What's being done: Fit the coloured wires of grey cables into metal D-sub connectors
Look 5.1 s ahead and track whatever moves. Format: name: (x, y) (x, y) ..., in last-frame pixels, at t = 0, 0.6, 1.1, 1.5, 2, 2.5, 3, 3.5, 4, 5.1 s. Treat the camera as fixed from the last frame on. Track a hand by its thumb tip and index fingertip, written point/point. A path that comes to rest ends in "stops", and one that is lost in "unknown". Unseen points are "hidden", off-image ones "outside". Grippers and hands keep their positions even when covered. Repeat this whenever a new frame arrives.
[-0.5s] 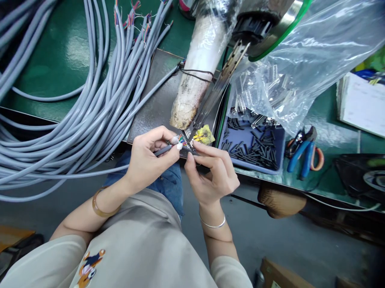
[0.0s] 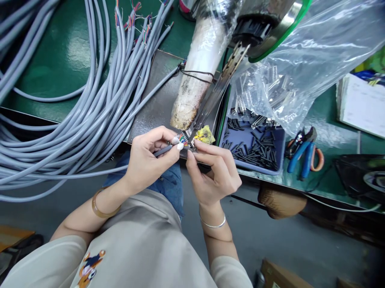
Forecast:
grey cable with coloured wires: (102, 172) (99, 176) (96, 180) (102, 175) (101, 172) (99, 176) (78, 190) (87, 193) (60, 200) (86, 191)
metal D-sub connector: (188, 141) (188, 148) (184, 147) (187, 141) (190, 142) (192, 149) (186, 168) (185, 186) (171, 179) (187, 167)
thin length of solder wire: hidden hidden (217, 142) hidden hidden hidden (229, 155) (239, 134) hidden hidden
left hand: (181, 147)/(175, 149) (182, 156)/(177, 159) (177, 155)/(169, 154) (180, 151)/(175, 152) (182, 150)/(175, 149) (183, 161)/(183, 159) (176, 176)/(170, 169) (169, 192)/(179, 192) (168, 176)/(163, 174) (181, 172)/(181, 170)
right hand: (188, 152)/(190, 157) (195, 156)/(194, 154) (221, 172)/(237, 168) (192, 154)/(192, 161) (189, 156)/(191, 164) (194, 157)/(196, 160) (199, 183)/(196, 182) (235, 148)/(233, 153) (235, 132)/(239, 129) (201, 167)/(197, 173)

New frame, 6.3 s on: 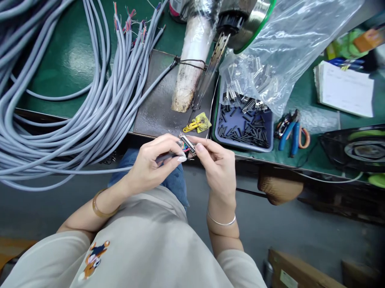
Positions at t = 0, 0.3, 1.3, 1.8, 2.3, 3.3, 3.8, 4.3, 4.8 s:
grey cable with coloured wires: (105, 171) (106, 170) (117, 154) (117, 154) (114, 158) (95, 188) stops
metal D-sub connector: (188, 145) (186, 137) (188, 127) (186, 127) (186, 131) (159, 177) stops
grey cable with coloured wires: hidden hidden hidden hidden hidden (90, 76) (99, 134) (108, 186) (97, 191)
thin length of solder wire: hidden (210, 112) (207, 105) (207, 105) (206, 111) (242, 126) (273, 139) (267, 142) hidden
left hand: (185, 157)/(183, 161) (182, 147)/(174, 149) (184, 131)/(177, 132) (184, 131)/(174, 132) (183, 137)/(175, 138) (122, 112)/(122, 112) unknown
right hand: (194, 145)/(185, 139) (218, 148)/(211, 136) (195, 136)/(196, 137) (192, 134)/(194, 135) (192, 137)/(194, 141) unknown

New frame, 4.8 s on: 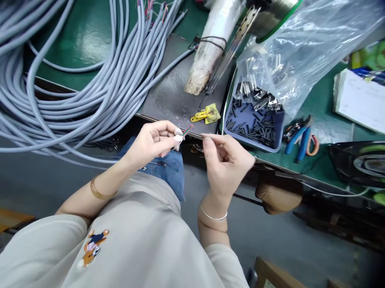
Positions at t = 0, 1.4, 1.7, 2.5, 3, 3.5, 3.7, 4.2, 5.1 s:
grey cable with coloured wires: (99, 159) (113, 146) (113, 147) (113, 147) (115, 148) (115, 148) (115, 148) (115, 148) (119, 148)
thin length of solder wire: hidden hidden hidden hidden (223, 95) (222, 107) hidden hidden hidden
left hand: (188, 141)/(178, 137) (201, 144)/(186, 139) (202, 146)/(188, 142) (194, 141)/(187, 137) (191, 137)/(184, 138) (188, 134)/(181, 136) (188, 133)/(182, 135) (189, 136)/(187, 139) (188, 136)/(193, 137)
right hand: (205, 139)/(200, 138) (195, 133)/(193, 132) (195, 135)/(194, 137) (206, 129)/(203, 119) (201, 135)/(199, 119) (199, 138)/(197, 120) (198, 137)/(198, 123) (194, 134)/(195, 135) (194, 134)/(195, 139)

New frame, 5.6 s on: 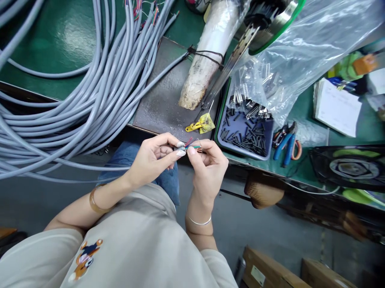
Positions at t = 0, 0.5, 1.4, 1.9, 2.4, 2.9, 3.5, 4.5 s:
grey cable with coloured wires: (103, 168) (107, 167) (107, 166) (103, 170) (106, 170) (101, 171) (93, 172) (79, 166)
thin length of solder wire: (208, 116) (209, 117) (208, 118) (207, 119) (208, 120) (211, 117) hidden (216, 131)
left hand: (193, 155)/(181, 150) (191, 155)/(185, 152) (189, 154)/(188, 156) (195, 156)/(187, 152) (194, 156)/(186, 157) (195, 152)/(180, 150) (187, 145)/(175, 145) (148, 162)/(140, 162)
right hand: (187, 147)/(188, 150) (189, 147)/(189, 152) (194, 149)/(193, 150) (187, 150)/(189, 154) (196, 147)/(194, 154) (189, 152)/(187, 158) (188, 157)/(189, 145) (195, 168)/(195, 160)

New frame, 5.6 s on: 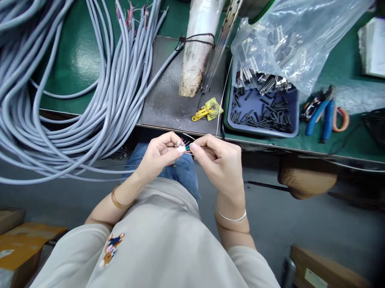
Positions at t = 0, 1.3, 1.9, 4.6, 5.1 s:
grey cable with coloured wires: (109, 171) (103, 170) (106, 166) (122, 170) (117, 166)
metal D-sub connector: hidden hidden hidden (221, 130) (209, 132)
thin length of solder wire: hidden (215, 105) (233, 110) (271, 104) (226, 101)
left hand: (189, 150)/(178, 149) (182, 144)/(173, 146) (189, 145)/(183, 147) (169, 144)/(168, 142) (193, 137)/(187, 143)
right hand: (199, 141)/(198, 151) (185, 144)/(183, 146) (222, 153)/(221, 149) (227, 136)/(225, 141) (214, 143)/(213, 142)

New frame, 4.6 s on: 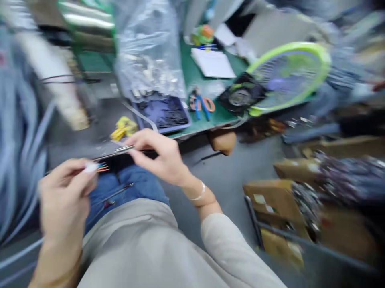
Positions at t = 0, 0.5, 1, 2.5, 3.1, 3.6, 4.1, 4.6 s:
grey cable with coloured wires: (21, 253) (12, 252) (19, 239) (18, 230) (21, 225) (20, 230) (25, 223) (23, 220)
metal D-sub connector: (122, 150) (122, 151) (114, 147) (110, 141) (106, 140) (107, 141) (106, 140) (104, 137)
thin length of solder wire: (144, 119) (119, 123) (115, 118) (114, 118) (111, 118) (114, 120) (114, 119) hidden
left hand: (93, 178)/(90, 177) (107, 164)/(106, 170) (106, 155)/(106, 160) (104, 147)/(102, 153) (102, 148)/(101, 153) (106, 150)/(98, 154) (103, 148)/(95, 153) (101, 147)/(94, 152)
right hand: (129, 152)/(131, 156) (132, 158)/(127, 160) (125, 155)/(127, 158) (122, 148)/(120, 152) (117, 150)/(113, 152) (118, 147)/(118, 148) (118, 148)/(116, 149) (116, 147)/(112, 148)

